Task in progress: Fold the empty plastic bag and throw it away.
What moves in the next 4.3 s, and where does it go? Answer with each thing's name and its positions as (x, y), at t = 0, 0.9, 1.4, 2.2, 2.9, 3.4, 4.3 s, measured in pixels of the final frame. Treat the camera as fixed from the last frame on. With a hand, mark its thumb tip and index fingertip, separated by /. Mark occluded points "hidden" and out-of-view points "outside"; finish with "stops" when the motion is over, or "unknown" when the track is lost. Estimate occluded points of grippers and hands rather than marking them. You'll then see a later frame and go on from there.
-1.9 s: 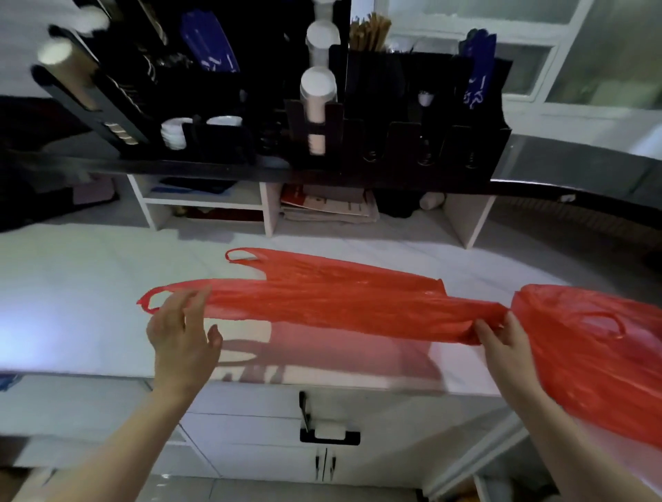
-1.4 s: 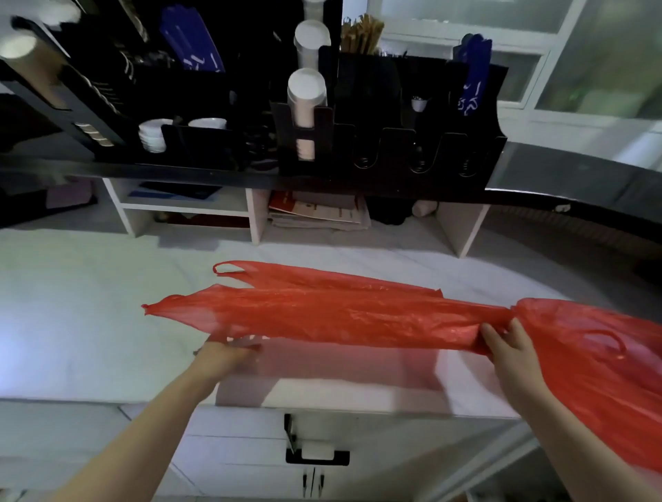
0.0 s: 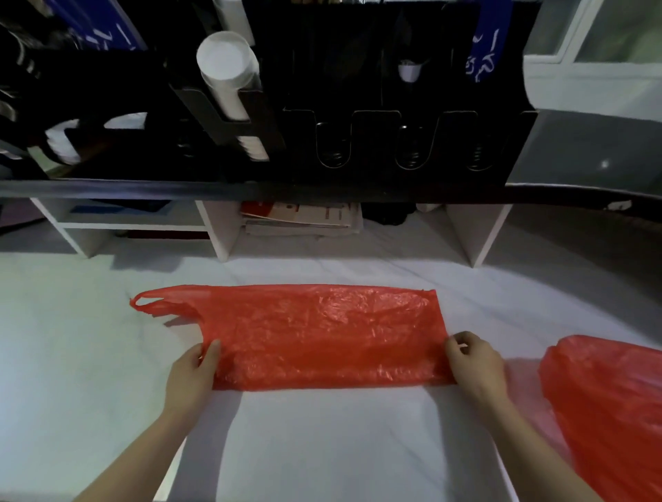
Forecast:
red plastic bag: (321, 336) (323, 337) (320, 340) (320, 344) (327, 341) (339, 355) (356, 379)
left hand: (218, 339)/(222, 358) (316, 340)/(309, 299) (311, 341)/(302, 299) (292, 339)/(292, 301) (291, 332)/(296, 296) (301, 375)/(294, 335) outside/(343, 442)
right hand: (449, 339)/(446, 350) (441, 346)/(450, 335) (335, 346)/(341, 310) (336, 358)/(355, 325) (371, 356)/(388, 327) (409, 370)/(406, 337) (450, 439)/(446, 421)

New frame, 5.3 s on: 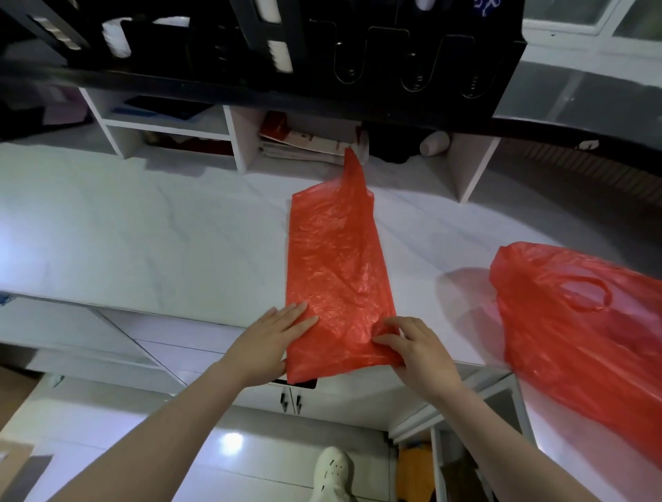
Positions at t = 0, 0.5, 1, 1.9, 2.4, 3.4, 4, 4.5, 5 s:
red plastic bag: (336, 274) (335, 269) (331, 256) (339, 244) (339, 256) (344, 247) (347, 253) (358, 246) (348, 252)
left hand: (299, 353)/(314, 309) (286, 350)/(310, 307) (265, 319)/(282, 306) (281, 295)/(282, 303) (268, 301)/(283, 296) (332, 296)/(334, 250) (328, 296)/(336, 251) (337, 288)/(341, 242) (287, 306)/(302, 271)
right hand: (389, 363)/(379, 340) (380, 352)/(377, 331) (378, 336)/(368, 318) (387, 307)/(387, 318) (409, 324)/(393, 316) (376, 237)/(382, 218) (382, 221)/(399, 203) (370, 299)/(355, 277) (348, 360)/(348, 327)

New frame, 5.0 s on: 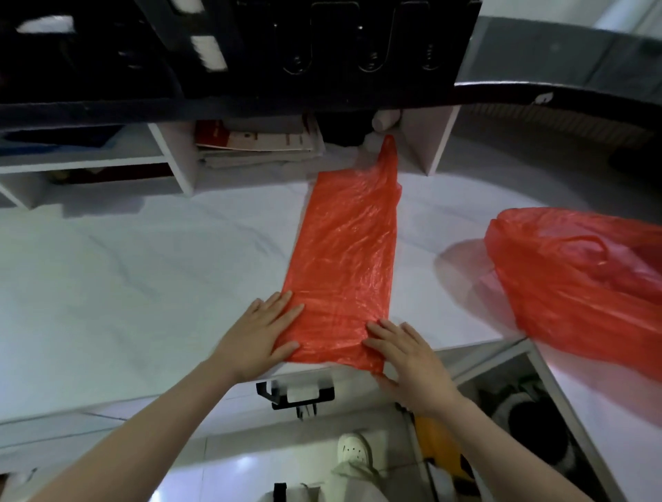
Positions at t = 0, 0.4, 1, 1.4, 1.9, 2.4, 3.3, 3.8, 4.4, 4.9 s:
red plastic bag: (344, 264) (340, 260) (336, 261) (338, 269) (342, 255) (343, 253) (345, 253) (350, 281) (349, 268) (349, 270)
left hand: (298, 342)/(300, 297) (291, 360)/(297, 318) (293, 349)/(296, 325) (277, 360)/(294, 327) (291, 305)/(280, 328) (299, 320)/(316, 285) (328, 322)/(328, 286) (315, 385)/(318, 332) (305, 315)/(302, 313) (311, 324)/(296, 289)
right hand: (376, 377)/(366, 343) (384, 339)/(378, 324) (371, 356)/(373, 344) (380, 365)/(372, 342) (380, 312)/(384, 325) (379, 304)/(390, 286) (360, 345)/(383, 290) (396, 363)/(393, 337) (399, 323)/(402, 334) (397, 313)/(402, 324)

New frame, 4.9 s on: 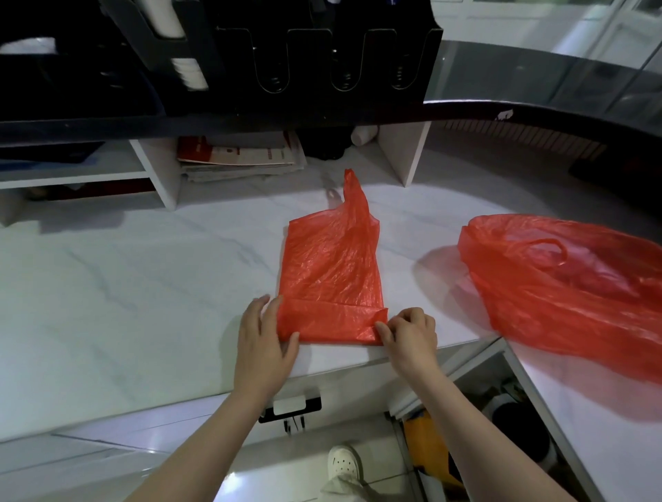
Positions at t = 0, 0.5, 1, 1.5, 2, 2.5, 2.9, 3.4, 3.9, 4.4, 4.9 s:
red plastic bag: (331, 277) (327, 277) (334, 276) (338, 290) (333, 283) (332, 282) (327, 279) (327, 279) (337, 309) (338, 298) (342, 294)
left hand: (295, 331)/(279, 297) (331, 343)/(320, 302) (331, 344)/(327, 306) (326, 368)/(316, 319) (288, 334)/(286, 319) (296, 333)/(289, 291) (333, 339)/(328, 297) (332, 341)/(327, 297) (320, 385)/(314, 335) (295, 328)/(282, 301) (321, 344)/(336, 309)
right hand: (378, 318)/(384, 329) (379, 308)/(390, 290) (339, 356)/(354, 310) (371, 367)/(370, 324) (384, 327)/(393, 312) (380, 310)/(384, 305) (370, 313)/(393, 281) (347, 340)/(356, 293) (382, 371)/(372, 330) (380, 326)/(389, 325) (331, 343)/(335, 301)

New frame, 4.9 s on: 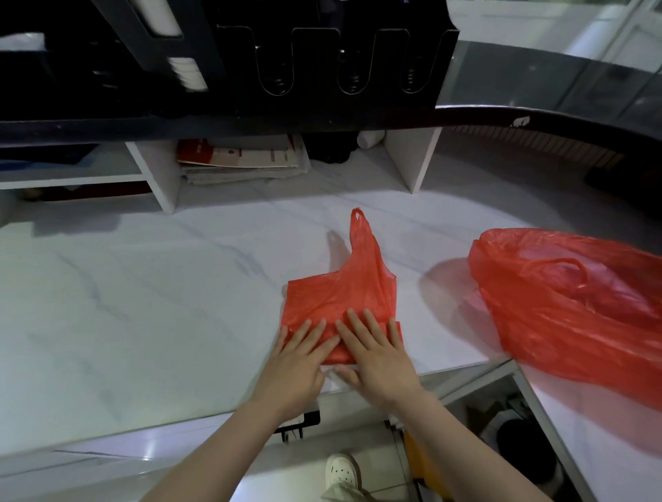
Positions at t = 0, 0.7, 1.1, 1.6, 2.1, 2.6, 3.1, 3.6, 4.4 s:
red plastic bag: (344, 308) (346, 338) (346, 321) (350, 323) (351, 338) (349, 325) (354, 335) (361, 352) (355, 321)
left hand: (320, 361)/(337, 324) (308, 403)/(308, 362) (293, 335)/(283, 345) (312, 344)/(338, 316) (329, 405)/(338, 340) (302, 324)/(299, 306) (329, 357)/(331, 330) (317, 376)/(321, 346) (347, 333)/(348, 297)
right hand: (332, 362)/(337, 315) (387, 387)/(378, 354) (386, 333)/(391, 335) (363, 359)/(364, 316) (382, 387)/(365, 337) (387, 324)/(392, 323) (390, 338)/(389, 317) (392, 366)/(387, 356) (387, 310)/(386, 295)

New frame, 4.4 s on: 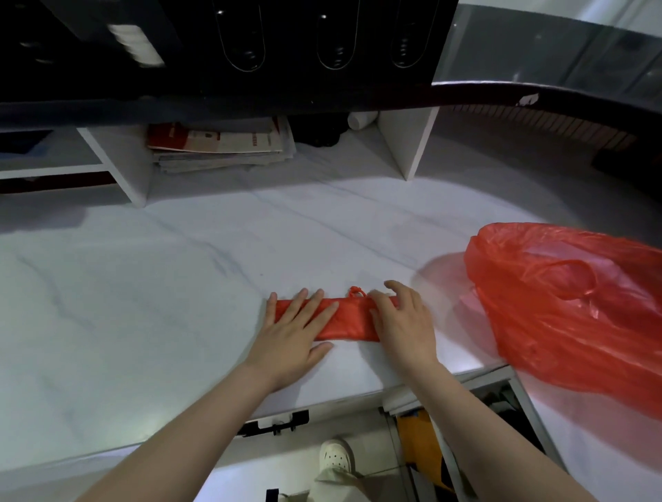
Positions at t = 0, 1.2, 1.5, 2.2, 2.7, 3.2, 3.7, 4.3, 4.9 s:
red plastic bag: (344, 319) (292, 277) (317, 276) stops
red plastic bag: (569, 305) (569, 305) (569, 305) (575, 302) (535, 252) (463, 280) (489, 277) (468, 273) (501, 264)
left hand: (332, 340)/(334, 299) (379, 285)/(386, 237) (421, 327)/(439, 273) (530, 373)/(507, 303) (582, 357)/(539, 333) (504, 378)/(505, 373) (546, 400)/(466, 344) (419, 354)/(420, 349) (430, 324)/(434, 315)
right hand: (375, 312)/(375, 295) (475, 344)/(478, 309) (574, 396)/(582, 357) outside outside (585, 404)/(568, 343) (584, 345)/(599, 360) outside outside

